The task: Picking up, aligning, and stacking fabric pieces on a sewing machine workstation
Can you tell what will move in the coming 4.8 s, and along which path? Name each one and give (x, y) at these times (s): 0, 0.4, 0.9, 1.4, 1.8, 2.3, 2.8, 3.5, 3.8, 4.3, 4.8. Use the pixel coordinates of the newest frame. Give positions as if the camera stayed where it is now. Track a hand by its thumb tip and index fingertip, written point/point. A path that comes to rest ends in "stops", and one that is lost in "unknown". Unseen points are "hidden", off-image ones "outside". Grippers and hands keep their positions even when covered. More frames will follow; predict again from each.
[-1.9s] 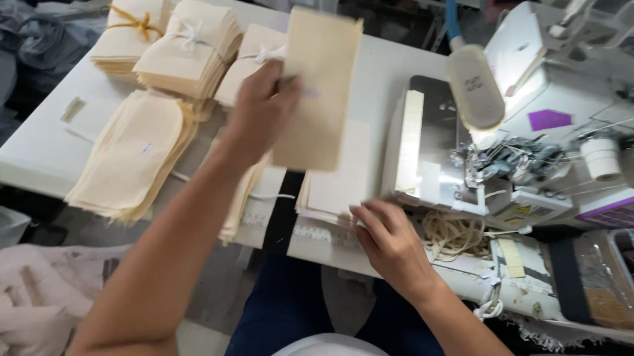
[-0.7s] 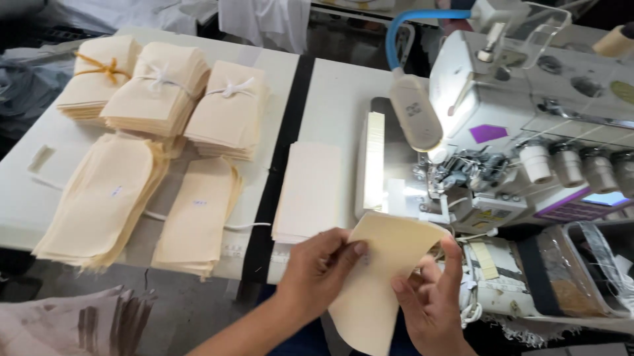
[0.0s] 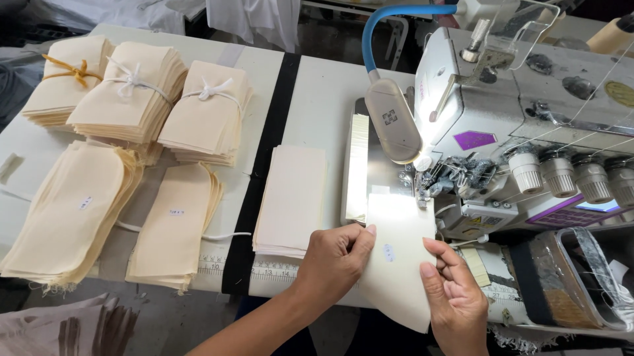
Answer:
cream fabric piece: (399, 257) (399, 251) (401, 251) (397, 219) (397, 198) (389, 169) (370, 64) (190, 223) (184, 217) stops
cream fabric piece: (291, 198) (291, 198) (291, 198) (291, 198) (291, 198) (291, 198) (291, 198) (291, 198) (283, 201) (379, 278) (401, 263)
left hand: (373, 229)/(345, 260) (373, 235)/(354, 248) (382, 258)/(397, 231) (376, 255)/(393, 229) (375, 251)/(390, 225) (379, 158)/(368, 151) (347, 55)/(347, 59) (198, 208)/(186, 185) (263, 233)/(271, 213) (356, 257)/(362, 268) (373, 235)/(365, 267)
right hand: (425, 269)/(427, 243) (418, 280)/(423, 245) (411, 295)/(417, 271) (414, 273)/(420, 245) (414, 259)/(421, 231) (397, 281)/(393, 260) (387, 282)/(384, 265) (302, 247)/(301, 241) (303, 239)/(302, 234) (401, 296)/(445, 253) (423, 278)/(430, 247)

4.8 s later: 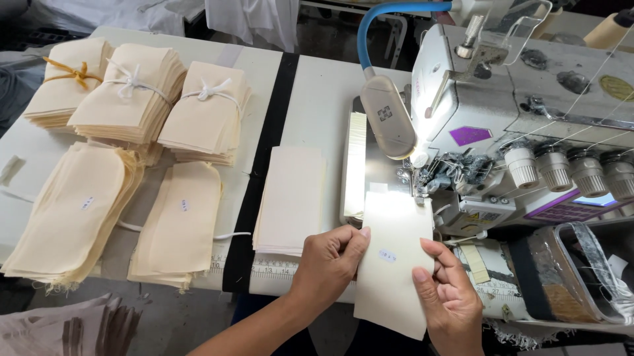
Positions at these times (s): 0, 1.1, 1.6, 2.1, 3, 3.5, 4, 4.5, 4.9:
cream fabric piece: (395, 259) (395, 256) (397, 249) (396, 219) (388, 174) (383, 69) (244, 135) (189, 221) (179, 218)
cream fabric piece: (291, 199) (291, 199) (291, 199) (291, 199) (291, 199) (291, 199) (291, 199) (291, 199) (253, 234)
left hand: (368, 232)/(361, 264) (389, 251)/(390, 219) (383, 255)/(393, 228) (374, 250)/(390, 224) (371, 206)/(367, 195) (361, 81)/(364, 83) (222, 120)/(219, 131) (205, 205)/(199, 184) (275, 232)/(279, 227)
right hand: (419, 274)/(425, 243) (415, 284)/(421, 253) (414, 286)/(421, 260) (413, 269)/(420, 241) (400, 270)/(403, 245) (394, 278)/(391, 261) (310, 262)/(307, 246) (299, 251)/(297, 245) (321, 268)/(321, 250)

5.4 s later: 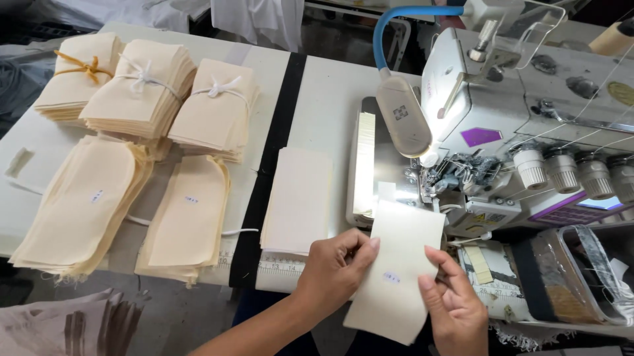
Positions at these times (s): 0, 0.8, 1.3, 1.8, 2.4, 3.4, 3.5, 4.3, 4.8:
cream fabric piece: (398, 272) (405, 256) (406, 257) (404, 254) (405, 215) (393, 129) (393, 102) (200, 160) (316, 259)
left hand: (376, 243)/(368, 265) (375, 238)/(369, 229) (394, 245)/(391, 216) (388, 242)/(392, 216) (385, 247)/(398, 224) (382, 118)/(373, 92) (379, 94)/(375, 93) (175, 179)/(175, 163) (286, 267)/(288, 250)
right hand: (422, 281)/(428, 251) (420, 282)/(426, 248) (418, 289)/(424, 258) (417, 288)/(422, 258) (417, 265)/(425, 237) (389, 271)/(385, 253) (390, 271)/(387, 255) (309, 263)/(308, 250) (405, 284)/(402, 273)

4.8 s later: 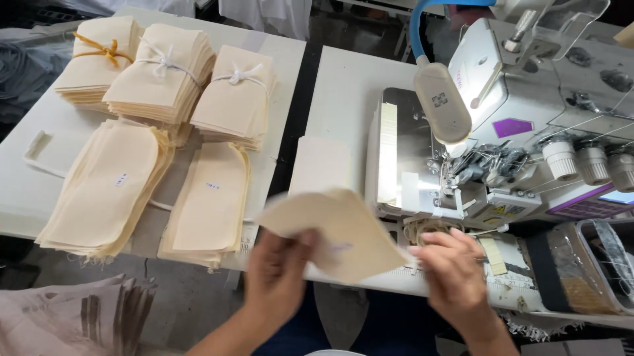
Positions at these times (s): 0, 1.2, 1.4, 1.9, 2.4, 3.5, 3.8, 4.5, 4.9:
cream fabric piece: (335, 234) (186, 195) (189, 200) stops
cream fabric piece: (323, 170) (323, 170) (323, 170) (312, 179) (319, 210) (404, 269) (403, 267) (426, 252) (425, 247)
left hand: (308, 240)/(309, 225) (237, 193)/(233, 167) (268, 212)/(276, 197) (281, 221)/(286, 218) (298, 214)/(314, 208) (359, 261)/(382, 258) (358, 260)/(379, 261) (399, 242)/(386, 219) (399, 241)/(403, 213)
right hand: (419, 261)/(417, 249) (325, 229)/(315, 219) (310, 226)/(314, 221) (313, 226)/(314, 222) (347, 255)/(354, 233) (433, 267)/(475, 239) (432, 269)/(479, 239) (445, 282)/(458, 257) (446, 279)/(461, 244)

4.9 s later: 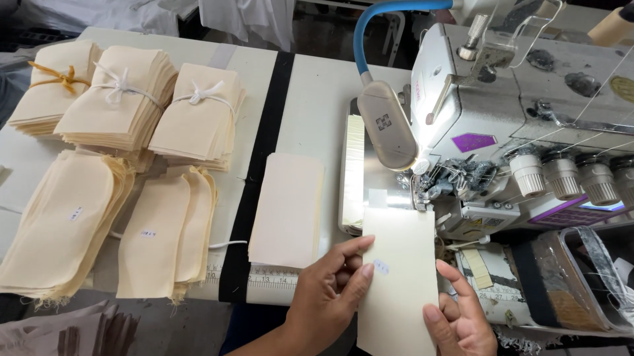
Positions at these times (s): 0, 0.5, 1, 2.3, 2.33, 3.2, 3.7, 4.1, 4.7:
cream fabric piece: (398, 277) (395, 266) (395, 266) (397, 253) (397, 252) (392, 196) (384, 130) (342, 62) (184, 229)
left hand: (370, 272)/(373, 240) (367, 256)/(368, 224) (367, 257)/(367, 223) (395, 274)/(392, 239) (395, 274)/(393, 239) (388, 257)/(389, 226) (386, 130)/(365, 91) (328, 55)/(322, 60) (174, 214)/(150, 185)
right hand: (425, 307)/(442, 266) (423, 291)/(433, 256) (422, 290)/(427, 257) (411, 287)/(419, 256) (412, 285)/(420, 255) (408, 257)/(419, 228) (390, 282)/(386, 264) (390, 279)/(387, 265) (301, 268)/(297, 254)

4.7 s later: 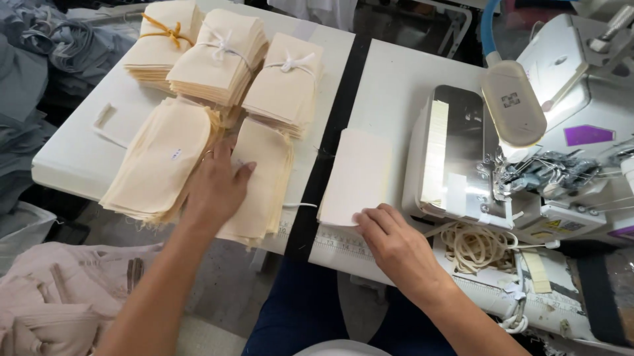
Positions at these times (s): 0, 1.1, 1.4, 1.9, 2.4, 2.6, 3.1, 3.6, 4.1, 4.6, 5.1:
cream fabric piece: (356, 178) (361, 174) (433, 255) (464, 247) (463, 241) (465, 240) (467, 231) (469, 198) (479, 161) (460, 122) (441, 29)
left hand: (251, 162)/(233, 133) (338, 190)/(346, 179) (410, 225)/(407, 228) (444, 222)/(442, 205) (442, 221)/(439, 199) (444, 225)/(445, 199) (461, 238)/(465, 211) (461, 234)/(464, 211) (448, 200)/(452, 181) (447, 110)/(444, 94) (415, 23)/(414, 30)
right hand: (359, 229)/(358, 216) (385, 211)/(377, 197) (441, 268)/(498, 232) (484, 262)/(488, 238) (479, 258)/(482, 232) (467, 277)/(478, 249) (464, 271)/(475, 243) (470, 246)/(484, 222) (465, 246)/(474, 220) (438, 258)/(435, 240) (437, 260)/(437, 246)

